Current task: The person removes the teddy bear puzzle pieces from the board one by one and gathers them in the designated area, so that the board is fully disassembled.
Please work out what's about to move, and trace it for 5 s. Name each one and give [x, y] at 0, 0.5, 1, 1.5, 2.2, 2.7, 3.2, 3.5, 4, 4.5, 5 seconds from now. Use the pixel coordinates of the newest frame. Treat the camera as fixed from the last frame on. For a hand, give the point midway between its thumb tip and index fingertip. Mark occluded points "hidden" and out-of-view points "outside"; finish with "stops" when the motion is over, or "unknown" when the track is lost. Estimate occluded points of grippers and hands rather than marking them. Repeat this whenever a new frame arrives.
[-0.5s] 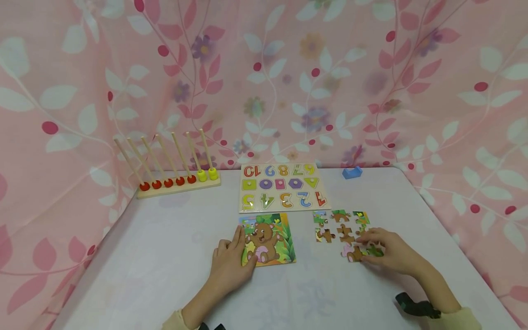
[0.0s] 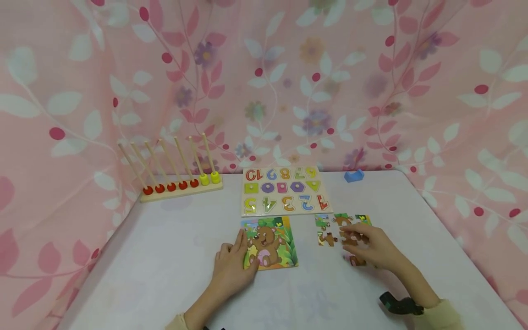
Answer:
yellow jigsaw corner piece with teddy bear foot: hidden hidden [251, 262] [251, 260] [254, 258] [254, 258] [254, 257] [256, 257] [256, 256] [300, 243] [335, 260]
right hand: [340, 241] [295, 237] [265, 250] [253, 258] [255, 261] [256, 260] [252, 259] [252, 259] [254, 259] [302, 247] [339, 265]

